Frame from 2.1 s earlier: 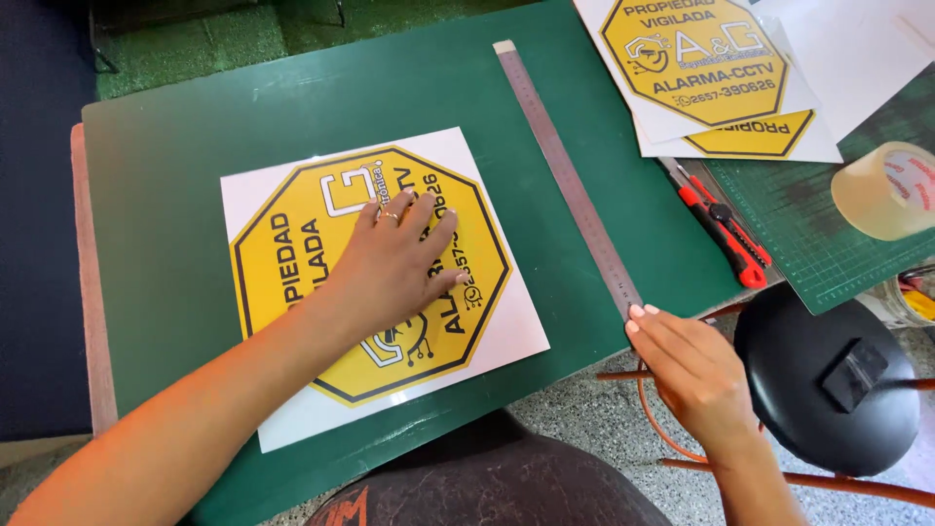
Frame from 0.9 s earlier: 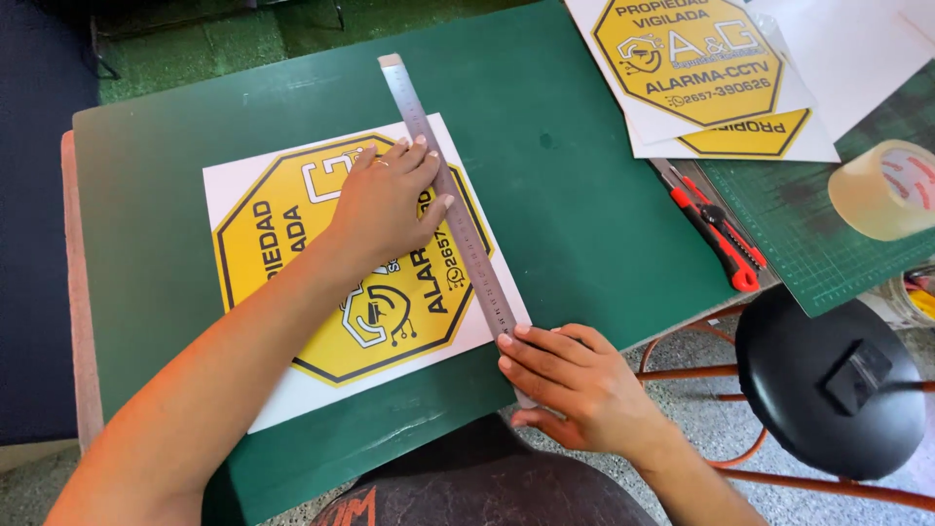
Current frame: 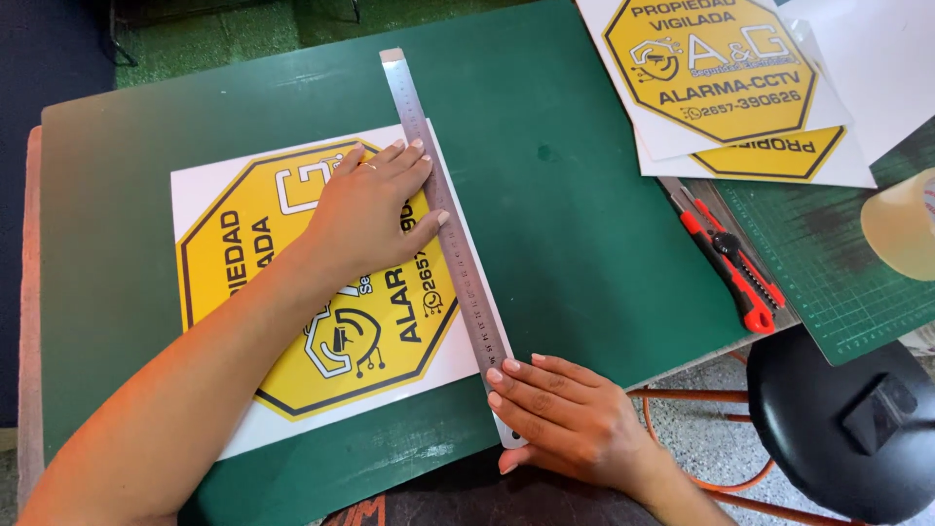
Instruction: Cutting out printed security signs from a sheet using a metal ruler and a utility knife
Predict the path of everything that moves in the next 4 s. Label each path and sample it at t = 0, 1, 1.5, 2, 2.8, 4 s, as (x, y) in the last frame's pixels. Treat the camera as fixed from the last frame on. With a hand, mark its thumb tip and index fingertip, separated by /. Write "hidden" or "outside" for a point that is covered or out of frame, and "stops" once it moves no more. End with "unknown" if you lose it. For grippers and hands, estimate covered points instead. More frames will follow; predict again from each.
yellow octagon security sign sheet: (318, 278) (317, 277) (334, 278) (339, 278) stops
red and black utility knife: (726, 254) (711, 248) (515, 179) (449, 162) (435, 160) (464, 301)
left hand: (445, 217)/(433, 161) (465, 277)/(430, 157) (475, 287)/(429, 157) (474, 287)/(430, 153) (474, 289)/(433, 154) (485, 292)/(442, 161)
right hand: (490, 469)/(491, 401) (731, 291)/(768, 245) (522, 194)/(554, 158) (464, 189)/(469, 148) (453, 187)/(456, 145) (479, 337)/(486, 269)

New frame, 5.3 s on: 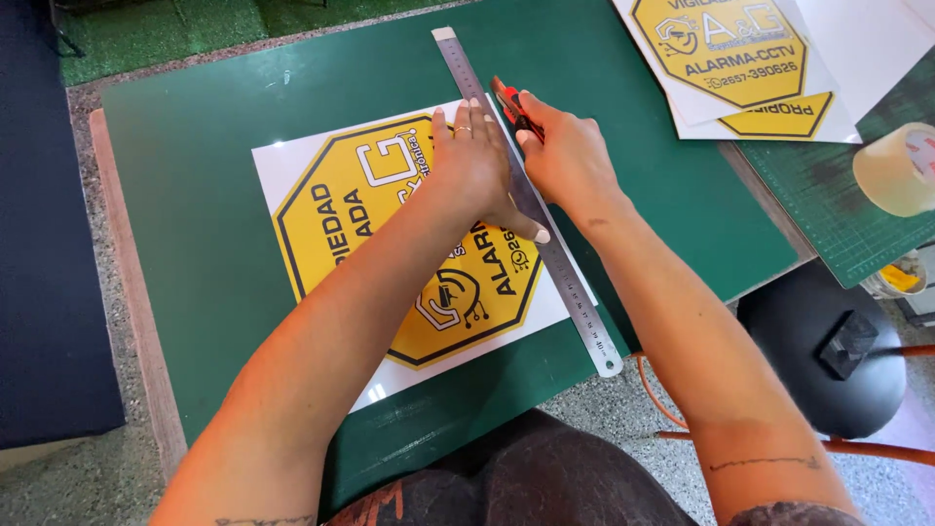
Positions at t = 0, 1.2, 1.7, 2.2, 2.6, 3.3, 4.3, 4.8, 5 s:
red and black utility knife: (519, 118) (512, 115) (511, 117) (509, 121) (516, 139) (596, 284) (522, 132) (513, 127) (512, 120)
right hand: (526, 134)/(522, 97) (520, 133)/(513, 101) (520, 134)/(511, 106) (518, 139)/(507, 112) (533, 164)/(517, 132) (614, 329)/(597, 263) (537, 163)/(535, 115) (524, 150)/(516, 110) (522, 141)/(505, 113)

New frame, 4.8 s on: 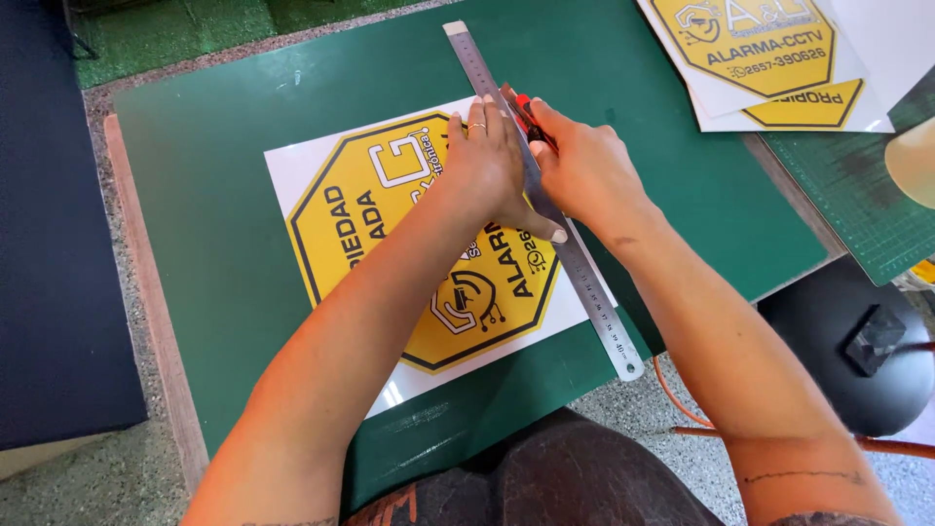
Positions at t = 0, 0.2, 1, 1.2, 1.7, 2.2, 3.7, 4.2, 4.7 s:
red and black utility knife: (529, 121) (529, 115) (623, 295) (650, 344) (687, 364) (630, 173) (558, 181) (639, 323) (704, 387)
right hand: (541, 145)/(532, 104) (539, 136)/(520, 107) (636, 337)/(616, 267) (669, 407)/(648, 321) (716, 427)/(697, 339) (631, 212)/(648, 148) (580, 209)/(552, 165) (656, 374)/(635, 298) (690, 421)/(702, 352)

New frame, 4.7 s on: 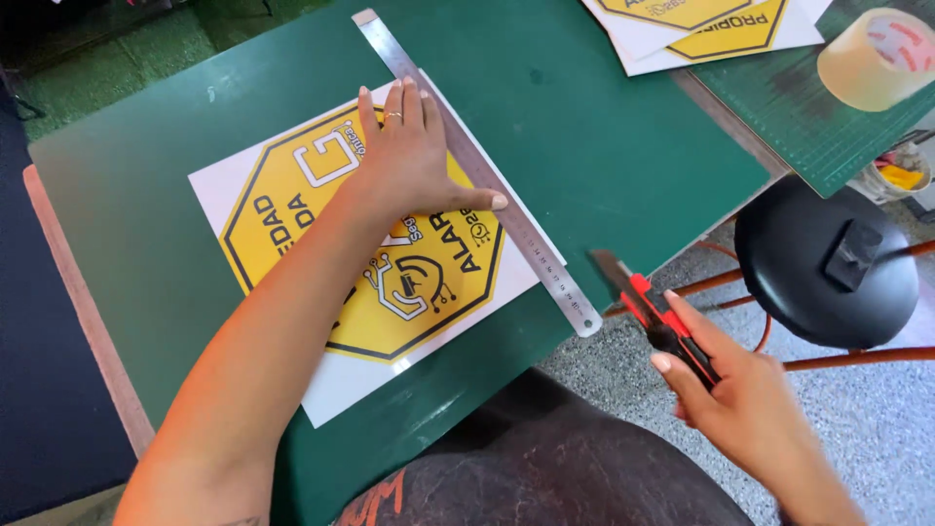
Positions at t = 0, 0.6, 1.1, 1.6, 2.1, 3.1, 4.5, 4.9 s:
yellow octagon security sign sheet: (365, 231) (373, 225) (347, 254) (337, 282) (246, 136) (246, 348) (316, 292) (322, 291)
metal ruler: (476, 174) (499, 140) (508, 140) stops
red and black utility knife: (660, 324) (688, 253) (692, 222) (649, 199) stops
left hand: (509, 202)/(434, 92) (532, 234)/(525, 201) (529, 252)/(512, 253) (529, 241)/(509, 245) (354, 64)/(345, 91) (440, 346)/(387, 411) (360, 430)/(332, 402) (272, 445)/(266, 446)
right hand: (655, 360)/(660, 291) (649, 274)/(685, 253) (682, 243)/(703, 207) (565, 240)/(572, 199) outside/(476, 18) (459, 366)/(461, 365) (439, 359)/(425, 371) (485, 348)/(454, 375)

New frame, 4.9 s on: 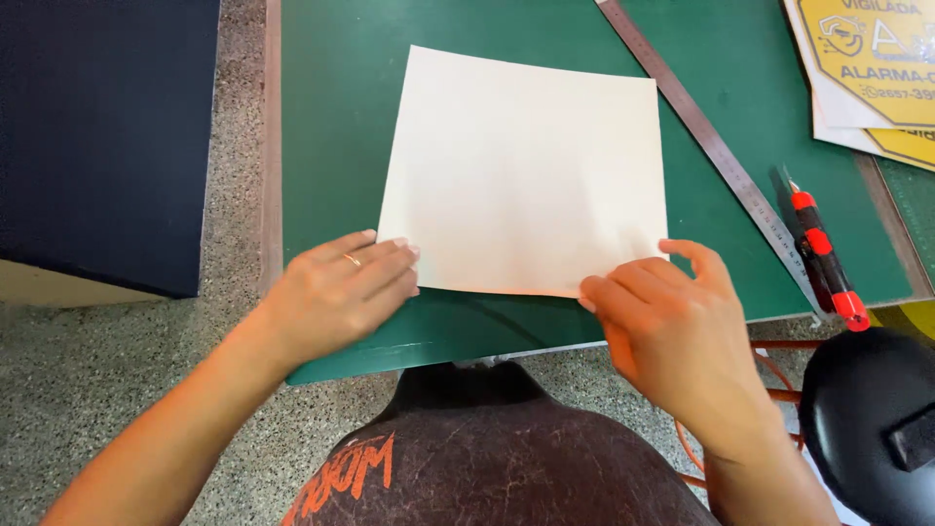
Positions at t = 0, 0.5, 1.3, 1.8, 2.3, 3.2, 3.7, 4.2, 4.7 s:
yellow octagon security sign sheet: (526, 178) (536, 173) (529, 172) (520, 181) (532, 189) (548, 208) (394, 111) (305, 54) (384, 193)
red and black utility knife: (821, 253) (821, 253) (821, 253) (821, 253) (821, 253) (821, 253) (821, 253) (821, 253) (781, 266)
thin white offcut strip: hidden (645, 284) (541, 280) (530, 331) (929, 317) outside outside outside outside
left hand: (414, 282)/(406, 281) (430, 276)/(431, 273) (407, 266)/(410, 267) (406, 281)/(403, 279) (453, 393)/(439, 345) (595, 355)/(610, 295) unknown
right hand: (631, 296)/(592, 304) (463, 284)/(454, 271) (503, 288)/(493, 258) (684, 379)/(660, 358) (921, 467)/(907, 457) outside outside (799, 340)/(803, 332) (799, 334)/(790, 326)

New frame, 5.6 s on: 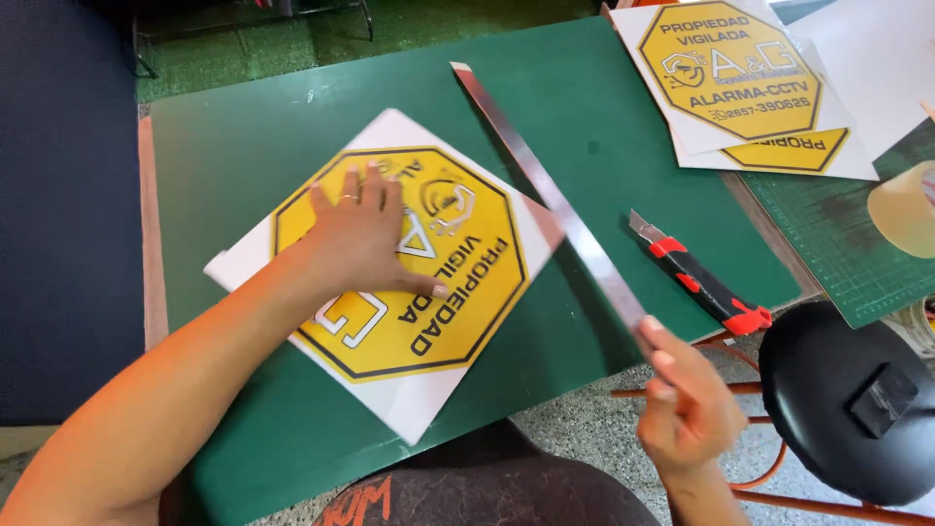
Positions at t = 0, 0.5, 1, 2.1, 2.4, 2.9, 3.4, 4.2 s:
yellow octagon security sign sheet: (394, 266) (392, 234) stops
metal ruler: (555, 205) (496, 215) (495, 219) stops
left hand: (446, 295)/(394, 177) (422, 226)/(426, 147) (504, 203)/(468, 151) (505, 204)/(467, 148) (504, 205)/(467, 150) (506, 205)/(468, 149) (505, 206)/(469, 148) (527, 254)/(474, 173)
right hand: (660, 386)/(660, 355) (553, 379)/(554, 362) (583, 388)/(582, 366) (591, 387)/(591, 361) (591, 386)/(591, 360) (590, 387)/(592, 359) (591, 386)/(590, 358) (683, 315)/(727, 253)

